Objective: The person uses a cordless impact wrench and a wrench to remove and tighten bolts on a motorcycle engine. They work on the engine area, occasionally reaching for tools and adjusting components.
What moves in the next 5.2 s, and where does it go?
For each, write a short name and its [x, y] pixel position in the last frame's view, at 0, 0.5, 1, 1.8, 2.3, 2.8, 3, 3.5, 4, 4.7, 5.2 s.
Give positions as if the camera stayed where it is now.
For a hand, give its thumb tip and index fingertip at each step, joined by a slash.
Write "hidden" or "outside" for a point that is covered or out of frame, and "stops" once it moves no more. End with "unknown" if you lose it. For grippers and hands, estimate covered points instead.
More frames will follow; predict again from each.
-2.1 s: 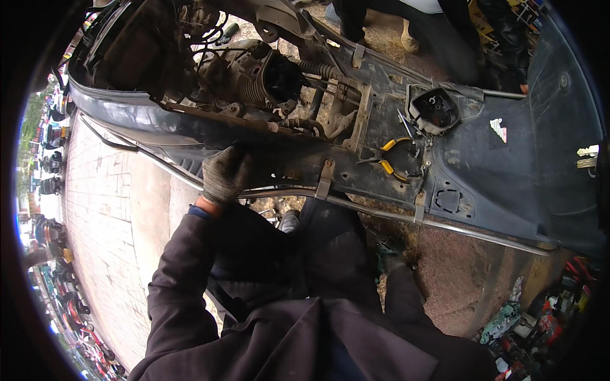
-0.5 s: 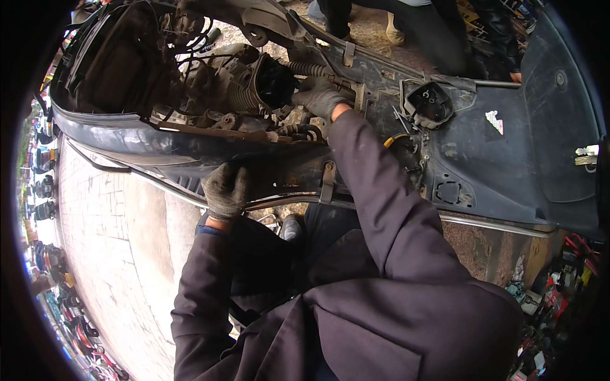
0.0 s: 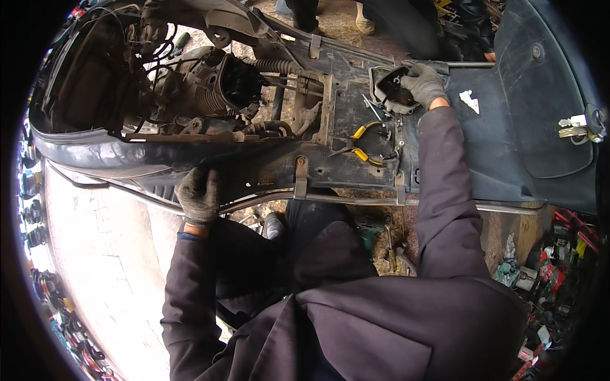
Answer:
yellow-handled pliers: [358, 144] [358, 144] [358, 144] [358, 144] [358, 144] [358, 144] [358, 144] [360, 142] [342, 106] [201, 54] [193, 78]
left hand: [212, 172]/[210, 170] [215, 170]/[211, 175] [219, 173]/[218, 171] [210, 167]/[205, 164] [184, 168]/[180, 157] [196, 170]/[194, 165] [204, 171]/[203, 169] [223, 177]/[222, 177] [231, 188]/[228, 180] [266, 93]/[269, 114] [257, 87]/[257, 121]
right hand: [401, 81]/[408, 74] [392, 61]/[394, 59] [227, 107]/[233, 47] [344, 178]/[339, 167] [394, 254]/[394, 253] [387, 244]/[394, 239] [374, 232]/[376, 228] [372, 157]/[372, 144] [377, 111]/[361, 108] [222, 53]/[232, 45] [205, 68]/[201, 72]

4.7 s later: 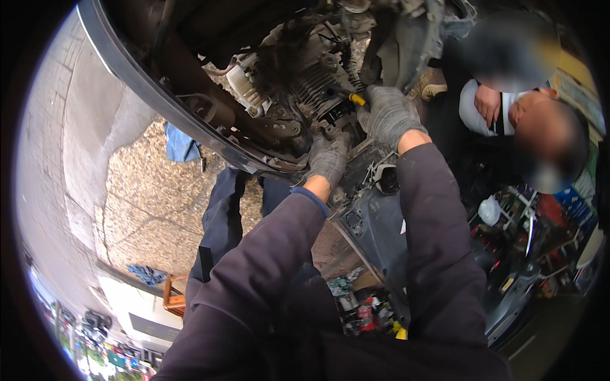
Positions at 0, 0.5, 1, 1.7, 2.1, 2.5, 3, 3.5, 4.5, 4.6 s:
yellow-handled pliers: [356, 99] [328, 84] [327, 85] [328, 86] [328, 86] [329, 86] [315, 88] [330, 134] [349, 196] [341, 197]
left hand: [344, 136]/[328, 134] [342, 112]/[314, 116] [344, 109]/[317, 107] [343, 106]/[322, 103] [348, 107]/[318, 103] [346, 109]/[316, 105] [335, 103]/[329, 101] [330, 102]/[324, 97] [334, 145]/[322, 135] [330, 160]/[323, 150]
right hand: [363, 110]/[371, 102] [341, 86]/[331, 66] [338, 90]/[329, 65] [337, 92]/[336, 72] [338, 94]/[339, 79] [339, 94]/[338, 75] [329, 92]/[326, 79] [307, 83]/[304, 72] [347, 203]/[345, 203] [336, 204]/[338, 201]

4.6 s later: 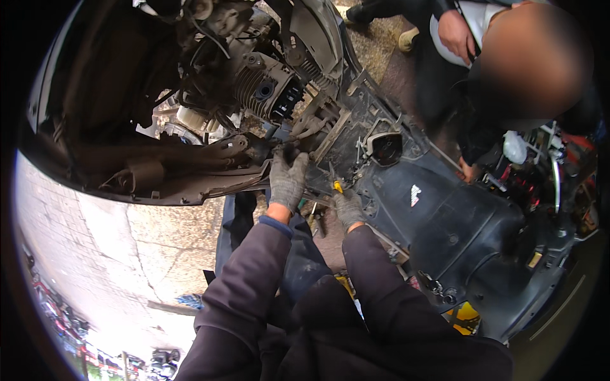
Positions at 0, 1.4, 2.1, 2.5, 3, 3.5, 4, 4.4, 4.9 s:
yellow-handled pliers: [336, 184] [325, 176] stops
long steel pry bar: hidden hidden hidden hidden hidden hidden hidden [384, 372] outside
left hand: [301, 155]/[293, 146] [242, 230]/[235, 216] [271, 252]/[272, 250] [321, 307]/[320, 310] [343, 272]/[342, 270] [326, 311]/[323, 312] [340, 335]/[336, 327] [356, 360]/[359, 349] [312, 368]/[312, 362]
right hand: [334, 192]/[336, 189] [341, 225]/[340, 219] [314, 300]/[314, 294] [273, 335]/[272, 336] [326, 360]/[325, 359] [402, 356]/[402, 356] [419, 360]/[418, 359] [392, 375]/[393, 373] outside

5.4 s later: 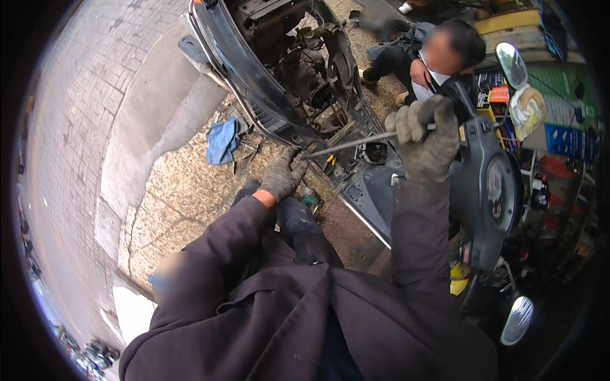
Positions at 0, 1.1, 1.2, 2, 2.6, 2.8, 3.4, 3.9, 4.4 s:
long steel pry bar: [367, 140] [299, 42] [298, 42] [288, 49] [291, 51] [294, 53] [297, 50] [291, 48] [294, 55]
left hand: [302, 165]/[297, 149] [211, 40]/[197, 39] [209, 42]/[199, 44] [247, 29]/[228, 18] [241, 39]/[229, 27] [240, 36]/[228, 23] stops
right hand: [451, 109]/[427, 126] [309, 20]/[311, 30] [307, 21]/[309, 29] [281, 36]/[287, 45] [291, 33]/[294, 41] [293, 38]/[299, 47] [292, 33]/[297, 41] [287, 29]/[291, 38] [287, 39]/[292, 46]

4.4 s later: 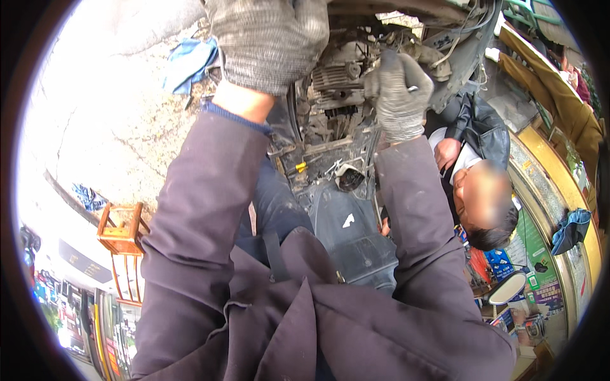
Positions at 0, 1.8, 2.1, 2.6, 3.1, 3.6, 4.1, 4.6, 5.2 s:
long steel pry bar: [362, 87] [397, 150] [400, 132] [396, 72] [381, 64] [376, 66] [367, 62] [377, 70] [368, 86]
left hand: outside [391, 118]/[400, 127] [388, 103]/[394, 112] [364, 66]/[387, 79] [361, 96]/[379, 112] [354, 106]/[367, 120] [347, 110]/[357, 121] [346, 110]/[354, 122] [345, 94]/[356, 103]
right hand: [379, 48]/[373, 64] [408, 223]/[416, 182] [436, 160]/[423, 150] [405, 44]/[404, 44] [396, 10]/[387, 27] [394, 13]/[386, 28] outside/[391, 17] [418, 17]/[401, 42] [421, 58]/[396, 67]

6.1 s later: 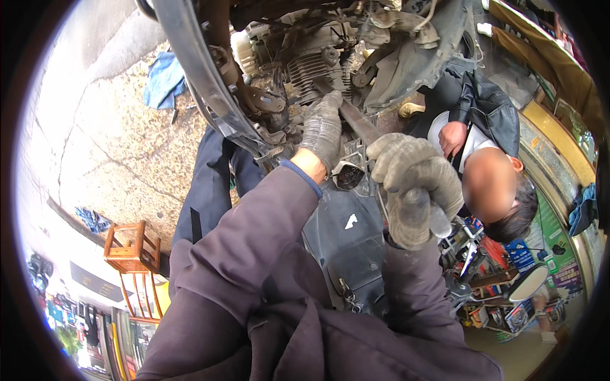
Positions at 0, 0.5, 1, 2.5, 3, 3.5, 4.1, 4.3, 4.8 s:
long steel pry bar: [362, 129] [370, 162] [347, 163] [371, 136] [384, 87] [366, 67] [342, 53] [323, 38] [327, 38]
left hand: [334, 90]/[343, 97] [329, 107]/[332, 110] [330, 113]/[327, 116] [350, 102]/[355, 110] [355, 65]/[367, 74] [337, 66]/[365, 77] [344, 81]/[365, 91] [338, 86]/[357, 97] [316, 83]/[332, 91]
right hand: [406, 198]/[399, 187] [450, 229]/[426, 218] [394, 244]/[385, 220] [435, 199]/[420, 175] [470, 105]/[448, 100] [400, 33]/[387, 33] [393, 24]/[386, 36] outside outside

